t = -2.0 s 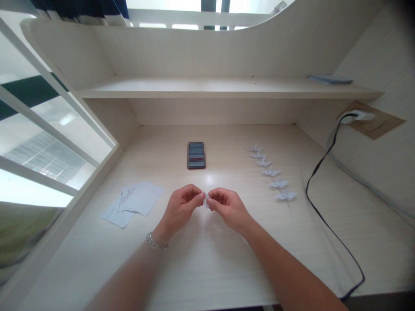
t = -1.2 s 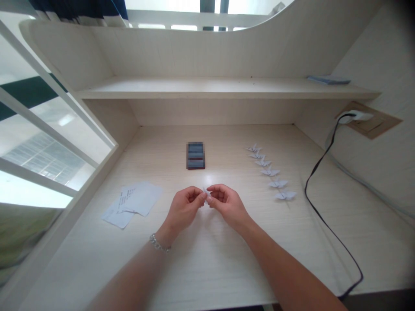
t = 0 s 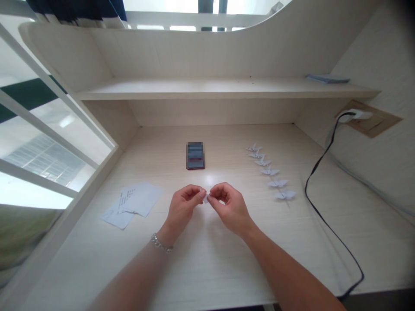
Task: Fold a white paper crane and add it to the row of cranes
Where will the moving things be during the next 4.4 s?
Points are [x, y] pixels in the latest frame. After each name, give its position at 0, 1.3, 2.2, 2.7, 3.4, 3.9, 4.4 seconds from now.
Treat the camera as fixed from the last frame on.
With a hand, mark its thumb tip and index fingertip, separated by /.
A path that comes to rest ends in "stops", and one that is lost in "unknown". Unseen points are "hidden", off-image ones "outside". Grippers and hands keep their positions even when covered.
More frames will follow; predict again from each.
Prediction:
left hand: [205, 194]/[205, 195] [206, 195]/[209, 192] [208, 198]/[207, 198] [209, 200]/[209, 199] [211, 202]/[211, 200] [207, 199]/[206, 190] [208, 199]/[205, 191]

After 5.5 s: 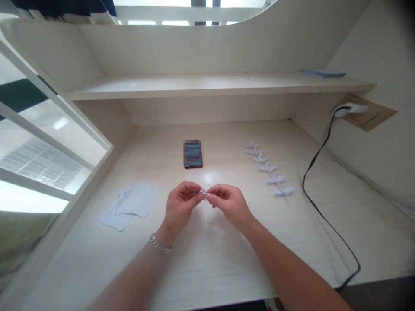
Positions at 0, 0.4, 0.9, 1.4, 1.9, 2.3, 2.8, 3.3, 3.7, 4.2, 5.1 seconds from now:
left hand: [205, 196]/[199, 190] [205, 197]/[200, 192] [205, 196]/[199, 190] [203, 194]/[196, 188] [205, 194]/[196, 188] [205, 194]/[197, 191] [207, 196]/[200, 182] [206, 196]/[202, 189] [208, 198]/[205, 195] [206, 193]/[207, 196] [204, 193]/[201, 188]
right hand: [207, 196]/[207, 196] [208, 195]/[207, 197] [209, 195]/[207, 197] [210, 192]/[206, 194] [210, 193]/[207, 196] [209, 194]/[206, 197] [211, 192]/[209, 193] stops

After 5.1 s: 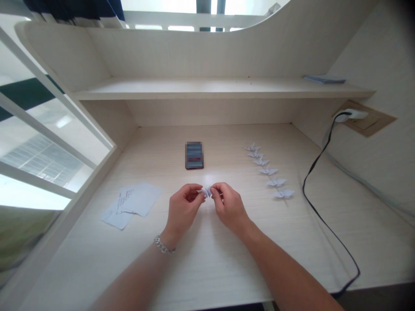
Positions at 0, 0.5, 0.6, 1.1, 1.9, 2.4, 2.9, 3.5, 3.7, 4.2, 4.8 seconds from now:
left hand: [206, 194]/[202, 188] [205, 194]/[203, 191] [205, 194]/[202, 190] [204, 196]/[205, 194] [206, 196]/[205, 199] [207, 196]/[207, 205] [209, 195]/[209, 205] [208, 194]/[207, 204] [210, 196]/[208, 206] [205, 191]/[205, 201] [205, 193]/[205, 202]
right hand: [214, 191]/[211, 190] [215, 192]/[212, 184] [215, 192]/[212, 184] [214, 194]/[212, 194] [212, 196]/[210, 200] [212, 196]/[212, 204] [212, 197]/[214, 205] [210, 195]/[213, 203] [211, 196]/[214, 203] [215, 190]/[214, 197] [215, 193]/[215, 200]

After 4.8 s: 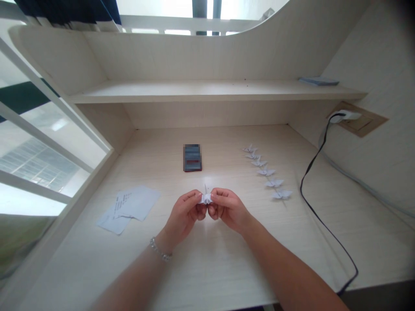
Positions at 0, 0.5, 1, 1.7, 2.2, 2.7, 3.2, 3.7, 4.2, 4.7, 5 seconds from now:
white paper crane: [206, 198] [208, 197] [208, 196] [207, 193] [209, 193] [209, 191] [209, 193] [206, 190] stops
left hand: [203, 196]/[203, 205] [203, 195]/[204, 205] [202, 195]/[203, 205] [199, 194]/[199, 202] [204, 194]/[203, 203] [198, 192]/[195, 203] [200, 193]/[203, 200] [194, 192]/[192, 199] [203, 193]/[203, 199] [200, 191]/[201, 196] [198, 189]/[198, 196]
right hand: [213, 196]/[213, 202] [213, 196]/[213, 202] [215, 195]/[214, 202] [218, 189]/[218, 199] [214, 189]/[214, 199] [218, 185]/[219, 191] [215, 188]/[216, 198] [216, 186]/[218, 192] [213, 188]/[213, 196] [214, 186]/[214, 192] [216, 183]/[215, 190]

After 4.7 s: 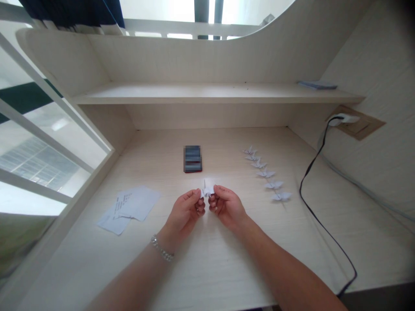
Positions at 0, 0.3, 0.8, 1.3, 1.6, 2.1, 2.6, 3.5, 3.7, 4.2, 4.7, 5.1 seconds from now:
white paper crane: [207, 192] [207, 189] [204, 190] [220, 178] [228, 158] [230, 152] stops
left hand: [200, 192]/[202, 197] [199, 190]/[199, 197] [200, 191]/[200, 198] [203, 194]/[203, 201] [205, 197]/[205, 203] [207, 198]/[205, 206] [208, 199]/[206, 207] [208, 199]/[206, 207] [209, 200]/[206, 207] [217, 207]/[218, 216] [137, 206]/[134, 202] [138, 205]/[126, 202]
right hand: [215, 187]/[214, 193] [216, 185]/[215, 191] [205, 199]/[206, 195] [223, 180]/[223, 181] [231, 157]/[232, 160] [234, 151]/[233, 153] [235, 152]/[234, 154] [234, 152]/[234, 154] [231, 156]/[233, 155] [226, 188]/[222, 189] [220, 199]/[215, 195] [218, 200]/[216, 198]

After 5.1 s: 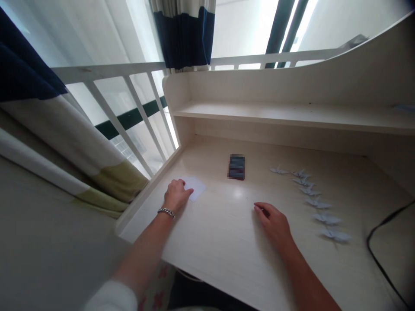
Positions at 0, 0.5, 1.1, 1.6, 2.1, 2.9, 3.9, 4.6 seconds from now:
white square paper sheet: [194, 188] [194, 188] [239, 211] [247, 220] [250, 222] [249, 216] stops
left hand: [192, 189]/[184, 185] [188, 186]/[186, 186] [228, 204]/[227, 206] [230, 222]/[240, 224] [238, 231]/[241, 232] [241, 214]/[239, 213] [242, 213]/[235, 204] [240, 212]/[235, 206]
right hand: [258, 208]/[255, 206] [258, 209]/[255, 207] [251, 207]/[249, 204] [258, 209]/[251, 205] [271, 209]/[265, 206] [258, 220]/[259, 212] [259, 216]/[262, 219] [259, 215]/[263, 220]

